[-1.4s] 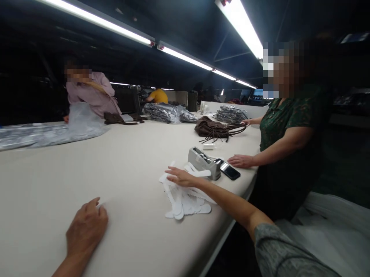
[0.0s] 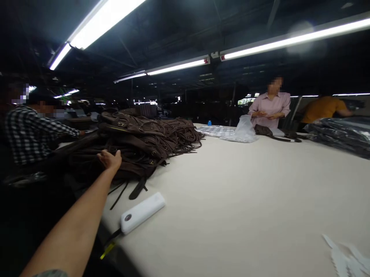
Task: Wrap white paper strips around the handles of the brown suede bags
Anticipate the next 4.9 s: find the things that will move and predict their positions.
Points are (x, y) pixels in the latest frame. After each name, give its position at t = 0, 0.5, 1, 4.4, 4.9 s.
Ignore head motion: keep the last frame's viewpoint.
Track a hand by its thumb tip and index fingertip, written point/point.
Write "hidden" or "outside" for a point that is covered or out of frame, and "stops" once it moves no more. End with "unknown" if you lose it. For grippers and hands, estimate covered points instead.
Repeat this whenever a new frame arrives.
brown suede bag: (130, 125) (128, 124) (139, 143) (246, 210) (234, 192)
left hand: (121, 148)/(111, 145) (117, 116)/(114, 116) (188, 127)/(190, 128) (265, 211)/(245, 202) unknown

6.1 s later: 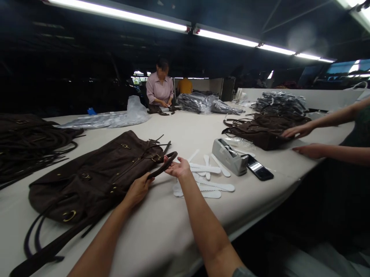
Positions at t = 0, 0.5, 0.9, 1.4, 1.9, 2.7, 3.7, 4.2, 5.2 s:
brown suede bag: (95, 177) (94, 168) (92, 168) (86, 170) (85, 171) (109, 162) (88, 170) stops
stack of white paper strips: hidden hidden (196, 153) (183, 148) (152, 174) (178, 178) (176, 160) (154, 194) (147, 171)
left hand: (154, 177)/(155, 179) (158, 186)/(159, 182) (158, 180)/(159, 176) (145, 170)/(149, 168) (140, 170)/(146, 171) (154, 177)/(151, 183) (158, 177)/(148, 161) (145, 171)/(151, 173) (143, 174)/(151, 178)
right hand: (176, 157)/(168, 154) (157, 158)/(161, 158) (191, 156)/(195, 154) (181, 151)/(181, 153) (150, 173)/(153, 179) (183, 179)/(178, 180) (175, 161)/(175, 160) (151, 196)/(148, 195) (153, 199)/(153, 191)

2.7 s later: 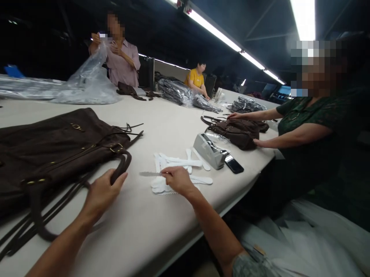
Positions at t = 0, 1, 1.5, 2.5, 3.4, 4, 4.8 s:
brown suede bag: (52, 154) outside stops
stack of white paper strips: (157, 174) (158, 154) (128, 195) (118, 166) (132, 167) (131, 174) (126, 175)
left hand: (128, 174)/(122, 180) (135, 174)/(121, 154) (117, 167)/(124, 169) (112, 170)/(124, 175) (134, 171)/(136, 178) unknown
right hand: (163, 175)/(158, 176) (157, 155)/(156, 154) (125, 198)/(120, 196) (131, 203)/(130, 193) (128, 165)/(142, 165) (128, 171)/(139, 174) (140, 166)/(138, 163)

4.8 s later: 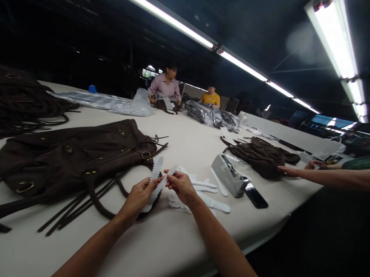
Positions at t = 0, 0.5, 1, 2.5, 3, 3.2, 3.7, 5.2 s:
stack of white paper strips: (154, 182) (153, 182) (159, 186) (155, 175) (161, 180) (163, 180) (150, 171) (163, 179)
left hand: (160, 179)/(162, 180) (160, 179)/(161, 184) (164, 181)/(165, 191) (155, 177)/(153, 183) (164, 182)/(162, 188) (164, 182)/(162, 187) (153, 174)/(151, 180) (165, 184)/(164, 190)
right hand: (167, 175)/(165, 173) (180, 167)/(178, 171) (165, 178)/(168, 183) (172, 174)/(174, 175) (167, 175)/(171, 181) (167, 175)/(167, 181) (178, 175)/(181, 169) (169, 175)/(171, 182)

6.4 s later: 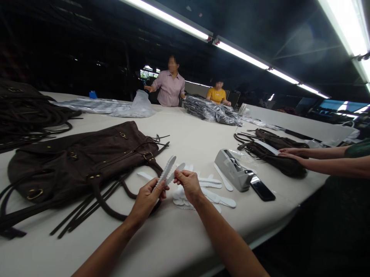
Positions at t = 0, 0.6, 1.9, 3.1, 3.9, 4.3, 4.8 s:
stack of white paper strips: (163, 178) (166, 185) (135, 171) (169, 184) (150, 174) (168, 187) (162, 181)
left hand: (167, 181)/(168, 188) (171, 185)/(170, 193) (150, 172)/(150, 175) (168, 182)/(169, 190) (156, 177)/(156, 185) (171, 187)/(172, 197) (166, 182)/(167, 190)
right hand: (174, 170)/(174, 179) (181, 167)/(181, 173) (196, 162)/(201, 169) (175, 170)/(175, 180) (197, 162)/(198, 166) (171, 175)/(174, 180) (175, 172)/(170, 173)

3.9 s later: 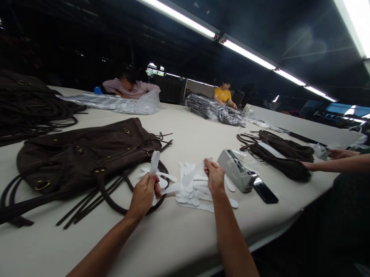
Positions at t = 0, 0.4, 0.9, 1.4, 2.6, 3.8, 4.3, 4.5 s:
stack of white paper strips: (154, 171) (172, 184) (165, 179) (171, 181) (171, 178) (161, 191) (159, 186) (165, 188)
left hand: (160, 173)/(159, 182) (174, 185)/(175, 194) (169, 179)/(170, 187) (172, 183)/(172, 192) (174, 182)/(172, 188) (174, 182)/(171, 187) (172, 179)/(169, 187) (176, 182)/(172, 191)
right hand: (201, 161)/(201, 165) (175, 173)/(177, 178) (179, 170)/(174, 171) (177, 171)/(178, 175) (176, 172)/(180, 177) (173, 174)/(171, 176) (187, 168)/(189, 166) (177, 173)/(179, 171)

